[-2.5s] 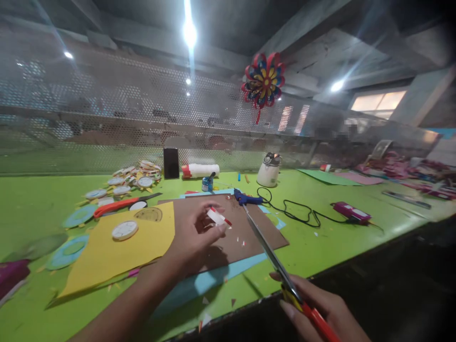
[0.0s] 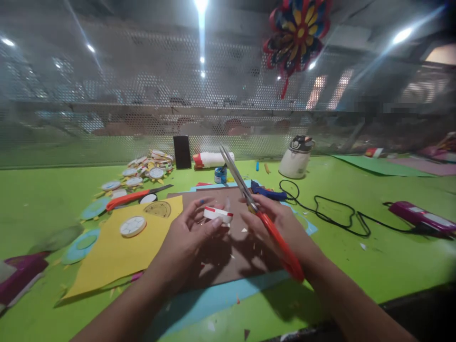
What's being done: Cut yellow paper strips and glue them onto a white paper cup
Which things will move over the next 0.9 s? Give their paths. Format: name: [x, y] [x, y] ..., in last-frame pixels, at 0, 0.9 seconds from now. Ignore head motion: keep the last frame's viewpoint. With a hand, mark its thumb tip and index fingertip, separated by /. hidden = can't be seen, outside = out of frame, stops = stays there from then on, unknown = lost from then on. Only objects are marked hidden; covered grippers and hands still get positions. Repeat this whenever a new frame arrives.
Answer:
scissors with red and yellow handles: [254, 206] [295, 257]
right hand: [245, 218]/[241, 204] [300, 284]/[290, 250]

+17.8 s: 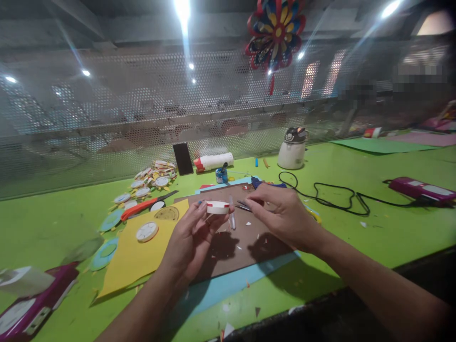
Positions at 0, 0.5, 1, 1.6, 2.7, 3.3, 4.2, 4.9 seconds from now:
scissors with red and yellow handles: [269, 214] [273, 216] [286, 216] [249, 204] [260, 198] [255, 200] hidden hidden
cut-down white paper cup with red marks: [217, 207] [213, 204] [205, 202] [202, 199] [237, 221] [220, 216] [191, 202] [194, 203]
left hand: [209, 205]/[213, 202] [205, 201]/[210, 200] [195, 198]/[204, 198] [196, 199]/[203, 195] [242, 240]/[228, 195] [221, 211]/[223, 210] [183, 203]/[184, 195] [190, 204]/[188, 197]
right hand: [248, 202]/[244, 207] [292, 226]/[277, 217] [292, 229]/[278, 214] [255, 204]/[243, 218] [250, 215]/[244, 204] [252, 212]/[244, 213] unknown

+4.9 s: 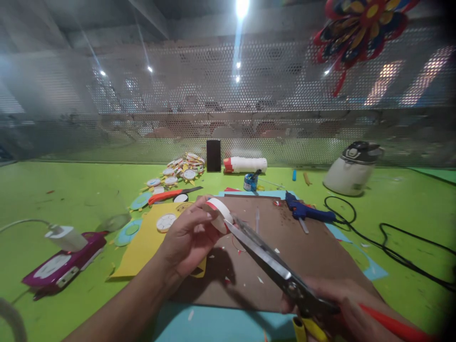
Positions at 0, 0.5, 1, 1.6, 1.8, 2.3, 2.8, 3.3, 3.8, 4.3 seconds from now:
scissors with red and yellow handles: hidden hidden [302, 257] [297, 257] [306, 283] [306, 283] [306, 283] [306, 283] [306, 283] [302, 261]
cut-down white paper cup with red marks: [220, 215] [220, 216] [223, 217] [227, 225] [236, 231] [251, 247] [251, 232] [252, 224] [241, 216] [234, 210]
left hand: [216, 215]/[214, 205] [218, 216]/[215, 208] [227, 217]/[227, 205] [231, 225]/[233, 216] [243, 245]/[248, 222] [254, 268]/[258, 223] [242, 230]/[246, 222] [243, 224]/[253, 217] [233, 215]/[239, 204] [221, 205]/[230, 191]

